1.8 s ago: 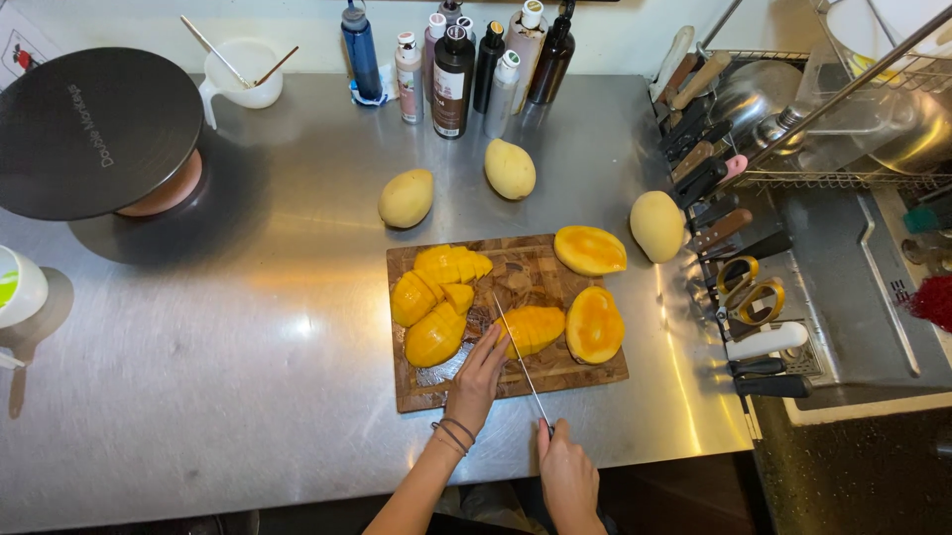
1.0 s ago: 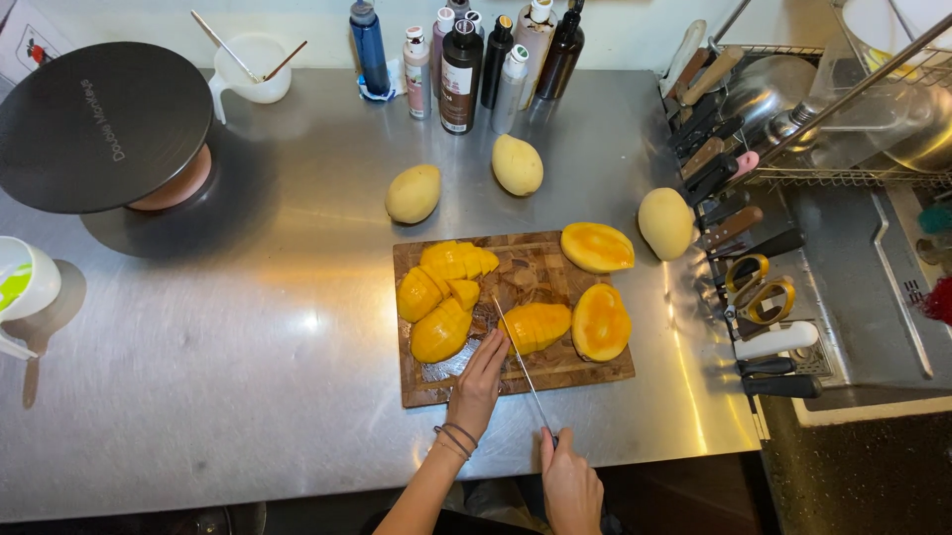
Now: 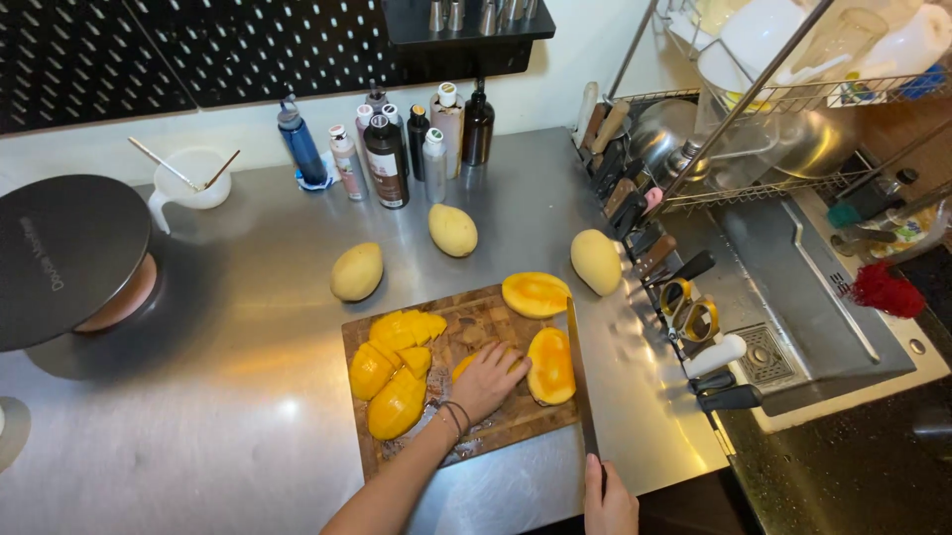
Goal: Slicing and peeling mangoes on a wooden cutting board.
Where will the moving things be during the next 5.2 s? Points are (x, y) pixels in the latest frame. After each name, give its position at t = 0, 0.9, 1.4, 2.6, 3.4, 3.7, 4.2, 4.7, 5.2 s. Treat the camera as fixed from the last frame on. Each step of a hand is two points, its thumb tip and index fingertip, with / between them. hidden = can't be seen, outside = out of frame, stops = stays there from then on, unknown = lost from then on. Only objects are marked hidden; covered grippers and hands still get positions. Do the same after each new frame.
long serrated knife: (582, 389) (637, 374) (582, 447) (547, 474) outside outside outside outside outside
sliced peeled mango cheek: (485, 367) (465, 329) stops
broad mango pit section: (550, 366) (559, 358) (518, 403) (615, 520) outside outside outside outside outside
left hand: (513, 379)/(523, 358) (575, 390)/(537, 332) (503, 358)/(519, 346) (605, 440)/(619, 412) outside outside outside outside outside
right hand: (592, 461)/(596, 466) (628, 430)/(607, 449) (585, 460)/(580, 420) outside outside outside outside outside outside

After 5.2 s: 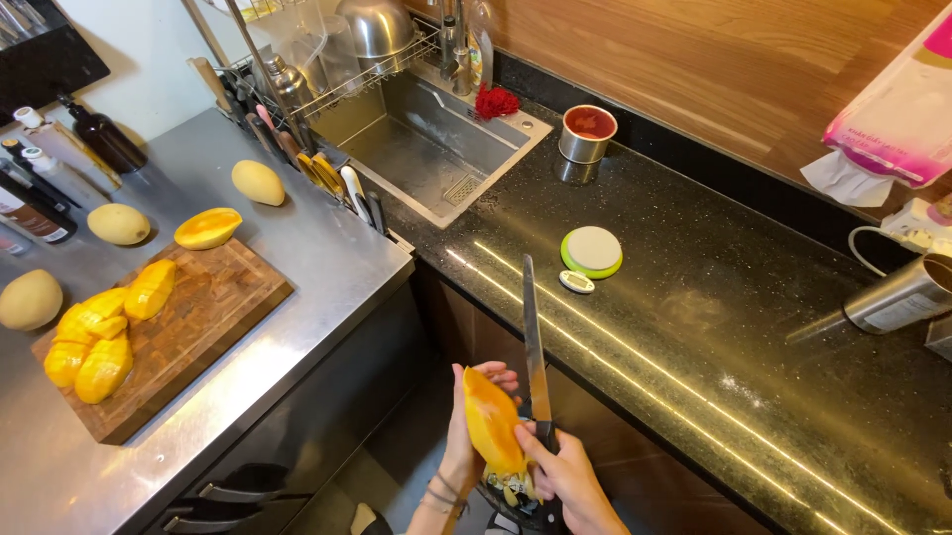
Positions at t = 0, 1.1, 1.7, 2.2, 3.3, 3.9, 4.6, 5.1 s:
long serrated knife: (535, 360) (452, 395) (450, 376) (439, 384) (441, 391) (452, 374) (461, 370) (488, 356)
broad mango pit section: (492, 422) (494, 390) (487, 388) (488, 392) (494, 424) (503, 429) (519, 414) (524, 433)
left hand: (450, 367)/(495, 373) (466, 361)/(472, 351) (448, 353)/(460, 326) (455, 349)/(479, 328) (481, 337)/(522, 337) (492, 343)/(545, 347) (519, 373)/(534, 363) (527, 391)/(546, 393)
right hand: (521, 430)/(513, 435) (516, 450)/(522, 404) (520, 442)/(523, 402) (523, 444)/(524, 394) (547, 447)/(539, 401) (552, 436)/(545, 396) (553, 434)/(550, 387) (565, 420)/(560, 377)

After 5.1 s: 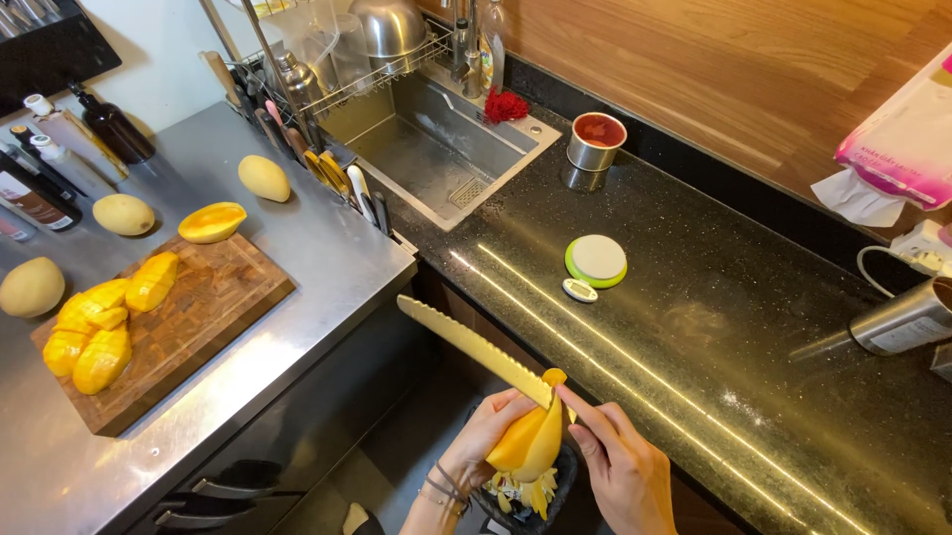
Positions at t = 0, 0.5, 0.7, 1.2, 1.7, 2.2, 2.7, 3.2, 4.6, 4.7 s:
long serrated knife: (494, 360) (542, 347) (548, 375) (563, 394) (213, 386) (57, 310) (23, 280) (88, 250) (31, 287) (30, 284)
broad mango pit section: (527, 438) (482, 404) (468, 388) (458, 382) (296, 344) (151, 293) (146, 287) (178, 307) (91, 283) (106, 287)
left hand: (531, 396)/(550, 399) (480, 378)/(507, 386) (453, 366)/(471, 368) (437, 356)/(454, 358) (264, 329)/(286, 317) (112, 274)/(139, 270) (118, 262)/(140, 263) (154, 273)/(184, 273) (60, 242)/(98, 231) (78, 247)/(109, 238)
right hand: (569, 428)/(566, 384) (593, 411)/(585, 388) (590, 429)/(577, 412) (560, 403)/(559, 374) (303, 380)/(287, 328) (150, 315)/(139, 268) (131, 283)/(111, 241) (166, 269)/(148, 245) (121, 295)/(106, 251) (122, 293)/(112, 248)

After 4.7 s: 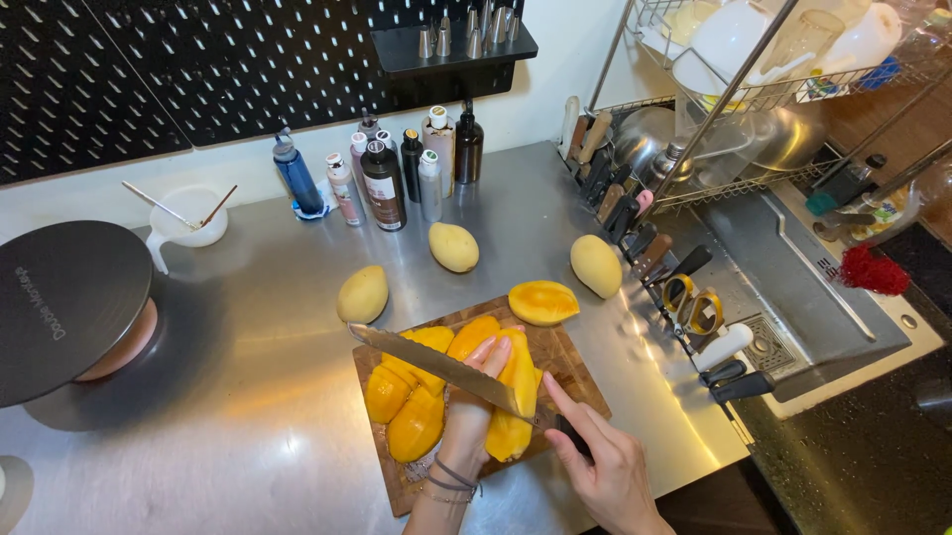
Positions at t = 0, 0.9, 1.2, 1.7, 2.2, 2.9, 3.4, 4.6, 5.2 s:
long serrated knife: (461, 376) (482, 325) (565, 316) outside (802, 533) (631, 355) (628, 347) outside outside
broad mango pit section: (510, 397) (471, 401) (474, 387) outside hidden hidden hidden hidden hidden
oval mango pit section: (543, 302) (543, 302) (543, 302) (543, 302) (543, 302) (543, 302) (533, 288) outside outside
small pointed mango sliver: hidden (513, 383) (503, 411) stops
left hand: (504, 346)/(514, 332) (464, 361)/(456, 359) (457, 349)/(494, 346) outside (610, 443)/(602, 425) (546, 345)/(534, 316) (563, 293)/(533, 256) outside outside
right hand: (547, 433)/(553, 378) (528, 384)/(521, 354) (582, 394)/(597, 364) outside outside (640, 429)/(640, 409) (651, 416)/(638, 397) outside outside

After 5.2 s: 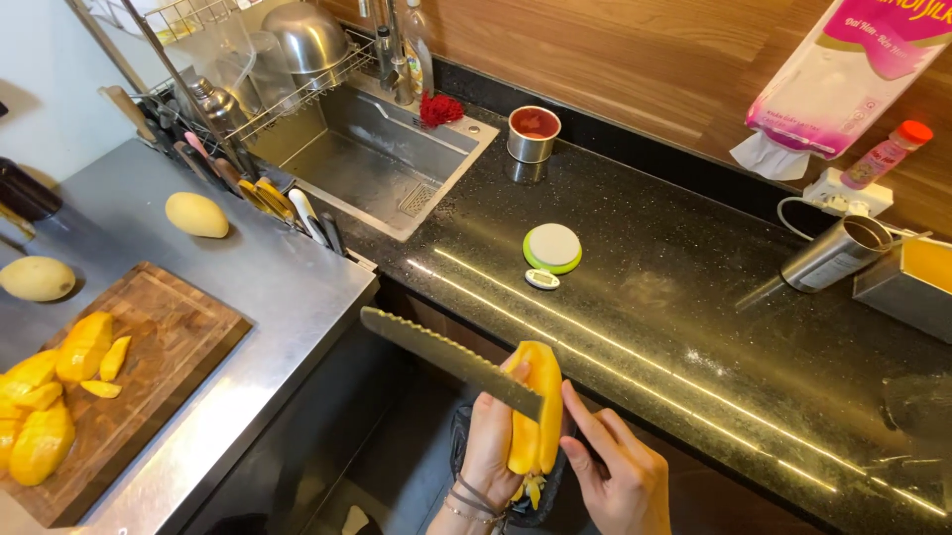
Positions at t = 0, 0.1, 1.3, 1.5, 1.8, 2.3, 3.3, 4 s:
long serrated knife: (473, 370) (476, 367) (476, 379) (433, 410) (319, 397) (16, 371) (27, 333) (95, 359)
oval mango pit section: (535, 407) (536, 413) (504, 402) (480, 390) (382, 373) (151, 363) (4, 451) (176, 322)
left hand: (518, 368)/(537, 355) (521, 371)/(540, 358) (487, 374)/(510, 383) (459, 363)/(475, 354) (352, 349)/(367, 333) (107, 344)/(137, 328) outside (147, 292)/(178, 275)
right hand: (559, 438)/(572, 385) (562, 435)/(572, 381) (547, 443)/(548, 396) (515, 450)/(511, 395) (413, 415)/(404, 360) (142, 368)/(117, 322) (87, 354)/(86, 329) (188, 380)/(191, 331)

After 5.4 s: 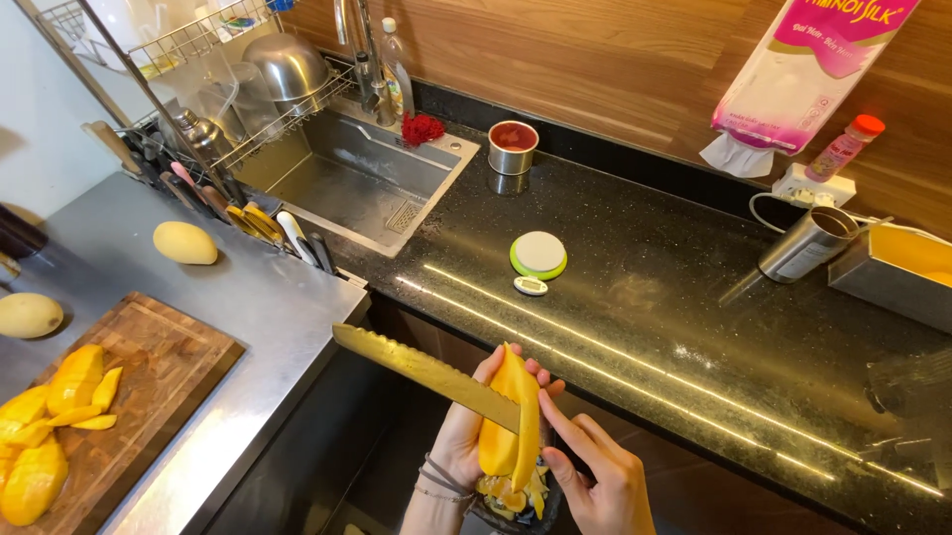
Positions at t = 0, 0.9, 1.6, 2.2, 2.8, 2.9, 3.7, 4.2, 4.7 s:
long serrated knife: (449, 383) (429, 406) (467, 377) (477, 408) (522, 412) (521, 388) outside outside outside
oval mango pit section: (509, 418) (504, 422) (507, 459) (464, 503) (376, 408) (369, 401) (107, 382) (66, 383) (54, 383)
left hand: (497, 347)/(514, 353) (493, 367)/(522, 366) (518, 404)/(535, 414) (490, 472)/(495, 489) (355, 378)/(377, 383) (345, 371)/(369, 372) (44, 375)/(74, 356) (7, 373)/(34, 356) outside/(32, 352)
right hand: (544, 444)/(547, 389) (534, 456)/(542, 394) (546, 443)/(547, 406) (535, 471)/(529, 452) (569, 456)/(562, 426) (569, 436)/(573, 403) (113, 408)/(89, 359) (57, 396)/(21, 354) (61, 389)/(24, 353)

